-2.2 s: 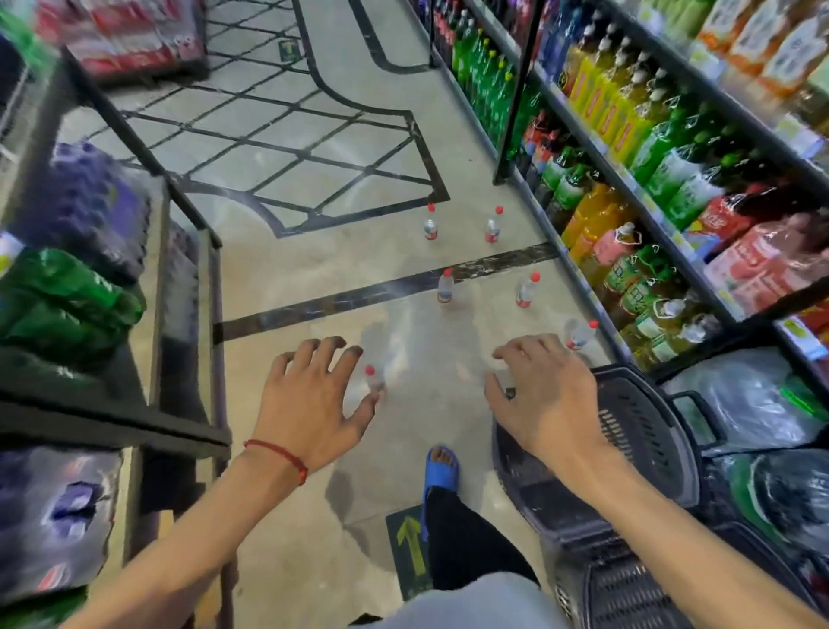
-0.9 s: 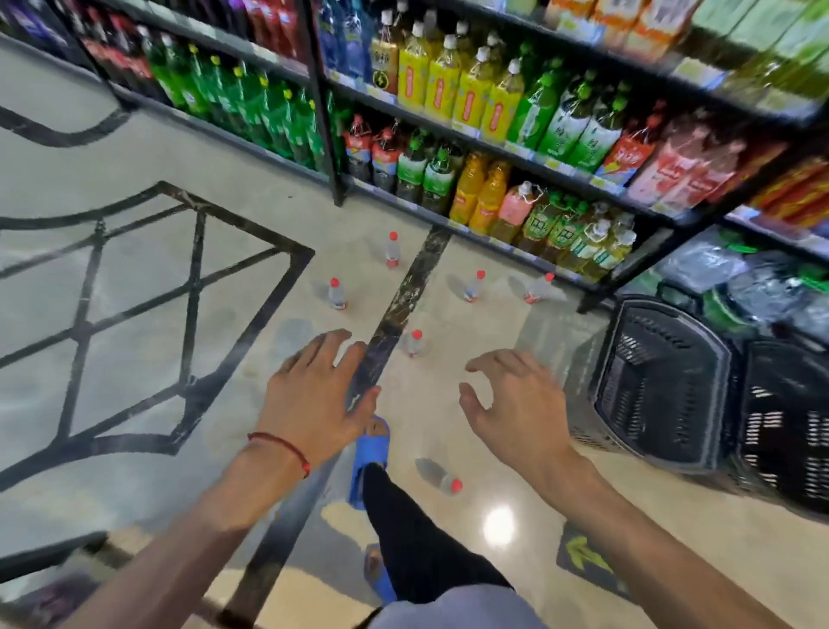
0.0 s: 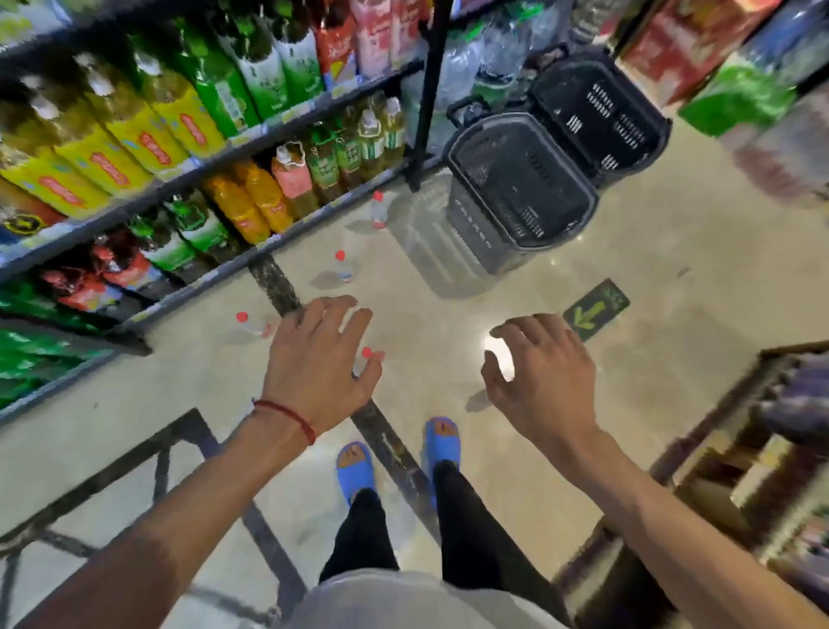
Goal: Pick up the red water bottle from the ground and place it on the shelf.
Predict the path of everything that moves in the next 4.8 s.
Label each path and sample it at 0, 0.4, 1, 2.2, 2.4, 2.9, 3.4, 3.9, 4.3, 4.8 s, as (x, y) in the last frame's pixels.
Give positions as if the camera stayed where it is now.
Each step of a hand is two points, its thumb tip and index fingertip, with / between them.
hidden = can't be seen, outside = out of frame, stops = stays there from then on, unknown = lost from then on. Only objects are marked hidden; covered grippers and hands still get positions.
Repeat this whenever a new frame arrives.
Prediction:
red-capped water bottle: (499, 392) (499, 392) (499, 392) (464, 385) (439, 376) (416, 363) (415, 362) (450, 366) (501, 353) (661, 312)
red-capped water bottle: (364, 362) (364, 362) (364, 362) (364, 362) (364, 362) (364, 362) (369, 355) (402, 354) (430, 330) (550, 299)
left hand: (371, 357)/(356, 325) (437, 368)/(430, 340) (462, 383)/(460, 363) (435, 384)/(434, 366) (410, 377)/(408, 362) (382, 366)/(357, 349) (385, 358)/(369, 347) (415, 358)/(401, 342) (450, 338)/(435, 313) (594, 314)/(578, 261)
right hand: (496, 356)/(501, 340) (517, 394)/(528, 379) (499, 399)/(512, 392) (450, 385)/(469, 376) (424, 381)/(441, 367) (401, 371)/(416, 355) (400, 367)/(416, 352) (434, 370)/(451, 358) (482, 359)/(506, 341) (636, 323)/(684, 289)

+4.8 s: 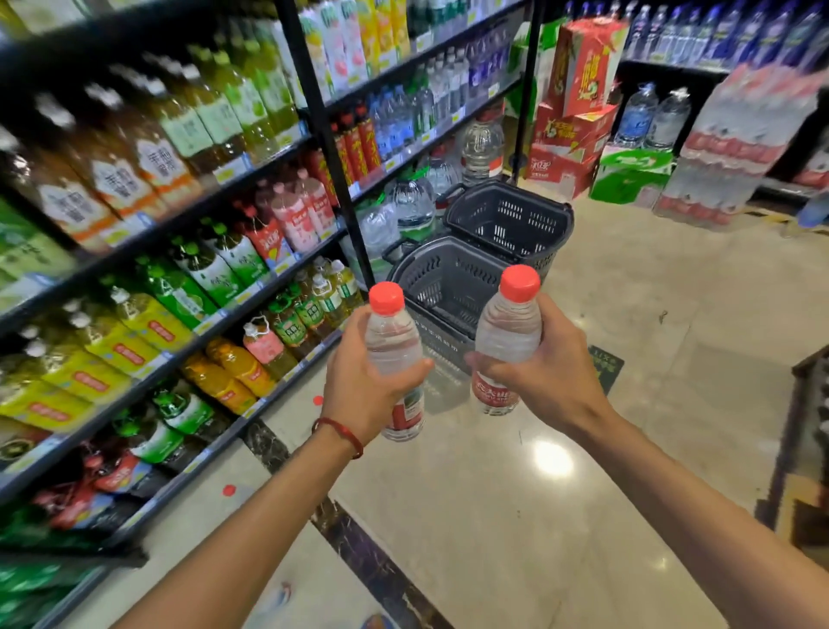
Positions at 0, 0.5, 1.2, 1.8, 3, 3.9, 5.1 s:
red-capped water bottle: (505, 341) (644, 257) (633, 58) outside outside outside outside
red-capped water bottle: (395, 361) (447, 289) (502, 95) (580, 35) outside outside (439, 9)
left hand: (430, 360)/(398, 320) (499, 285)/(452, 233) (534, 89)/(509, 54) (600, 28)/(584, 2) outside outside outside
right hand: (469, 356)/(497, 313) (578, 279)/(605, 231) (596, 95)/(617, 65) (651, 14)/outside outside outside (419, 5)/outside

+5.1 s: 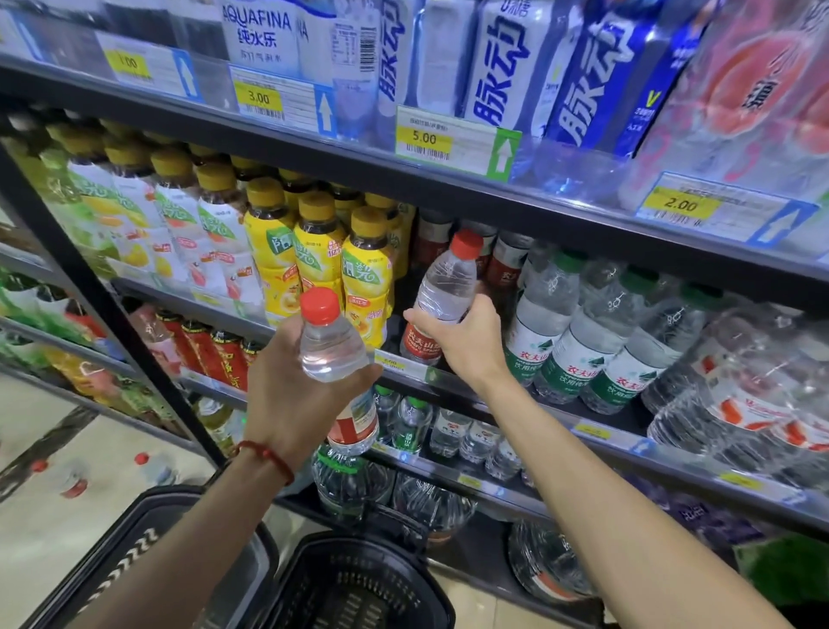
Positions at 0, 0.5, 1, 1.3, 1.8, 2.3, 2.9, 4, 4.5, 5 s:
red-capped water bottle: (440, 298) (428, 288) (428, 251) stops
red-capped water bottle: (338, 371) (328, 386) (326, 396) (331, 409) (345, 396) (344, 397) (429, 347) (452, 288) (460, 275) (468, 255)
left hand: (376, 367)/(346, 339) (367, 387)/(336, 353) (359, 399)/(335, 369) (364, 414)/(341, 383) (375, 398)/(353, 369) (384, 404)/(360, 368) (479, 360)/(445, 320) (479, 316)/(442, 289) (474, 327)/(433, 305) (461, 306)/(431, 297)
right hand: (410, 317)/(436, 301) (411, 327)/(435, 306) (420, 287)/(445, 270) (412, 278)/(435, 271) (417, 282)/(435, 271) (424, 333)/(432, 333) (522, 407)/(538, 394) (512, 390)/(523, 382) (506, 398)/(518, 394) (510, 389)/(515, 380)

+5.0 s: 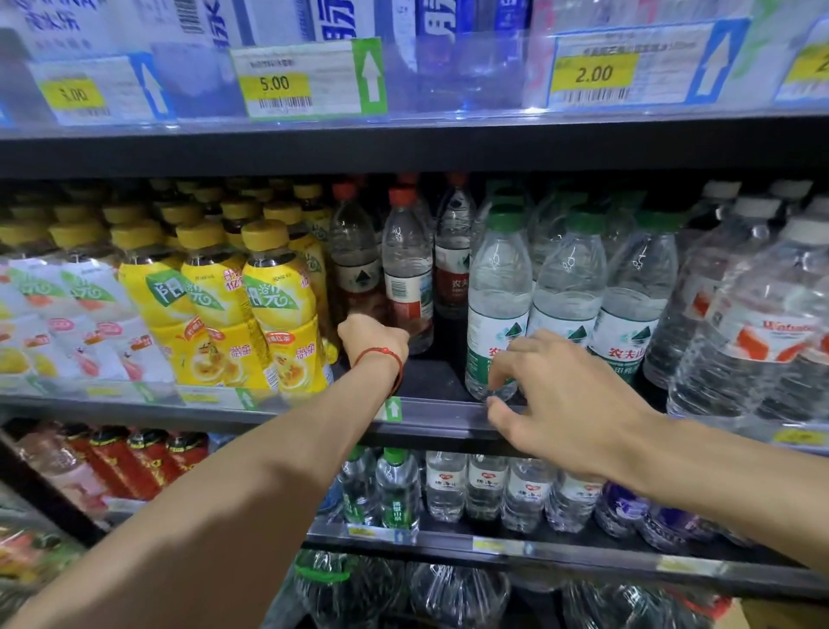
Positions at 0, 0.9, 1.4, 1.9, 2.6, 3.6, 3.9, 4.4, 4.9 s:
red-capped water bottle: (408, 270) (407, 291) (407, 291) (407, 291) hidden hidden hidden hidden hidden
left hand: (414, 325)/(379, 326) (316, 508)/(299, 448) unknown
right hand: (484, 391)/(489, 381) (381, 453)/(408, 418) outside unknown

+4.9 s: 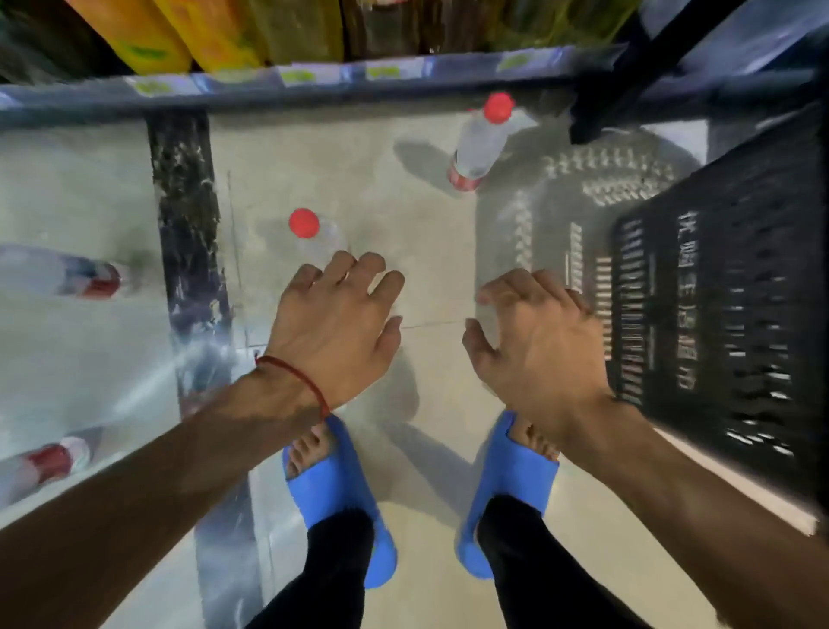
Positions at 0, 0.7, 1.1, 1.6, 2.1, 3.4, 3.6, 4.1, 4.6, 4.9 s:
red-capped water bottle: (317, 240) (317, 240) (317, 240) (334, 242) (394, 236) hidden hidden hidden hidden hidden
red-capped water bottle: (479, 144) (479, 144) (479, 144) (479, 144) (479, 144) outside hidden hidden hidden hidden
left hand: (388, 319)/(380, 283) (388, 290)/(382, 266) (355, 277)/(292, 252) (366, 241)/(324, 228) (427, 242)/(395, 217) unknown
right hand: (474, 328)/(487, 305) (465, 289)/(474, 272) (443, 291)/(449, 278) (454, 284)/(458, 272) (466, 196)/(506, 161) unknown

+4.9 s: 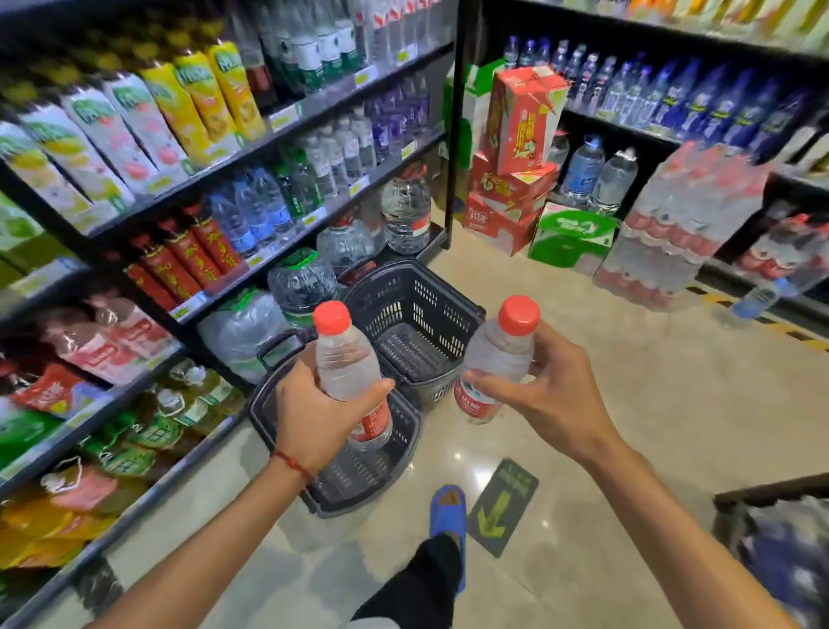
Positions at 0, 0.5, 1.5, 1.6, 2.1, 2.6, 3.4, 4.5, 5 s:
red-capped water bottle: (352, 376) (464, 213) (416, 94) (398, 93) (327, 60) (294, 62) (295, 73) (293, 94) (301, 100)
red-capped water bottle: (495, 361) (578, 185) (467, 68) (445, 62) (339, 31) (295, 25) (268, 36) hidden (265, 46)
left hand: (387, 381)/(354, 354) (495, 214)/(460, 205) (435, 92)/(403, 85) (415, 96)/(390, 80) (345, 53)/(314, 56) (314, 60)/(285, 59) (312, 65)/(285, 71) (310, 93)/(290, 90) (318, 97)/(298, 96)
right hand: (467, 372)/(487, 326) (559, 191)/(566, 171) (459, 84)/(451, 68) (436, 78)/(428, 61) (330, 40)/(325, 26) (286, 38)/(285, 20) (254, 43)/(268, 39) unknown

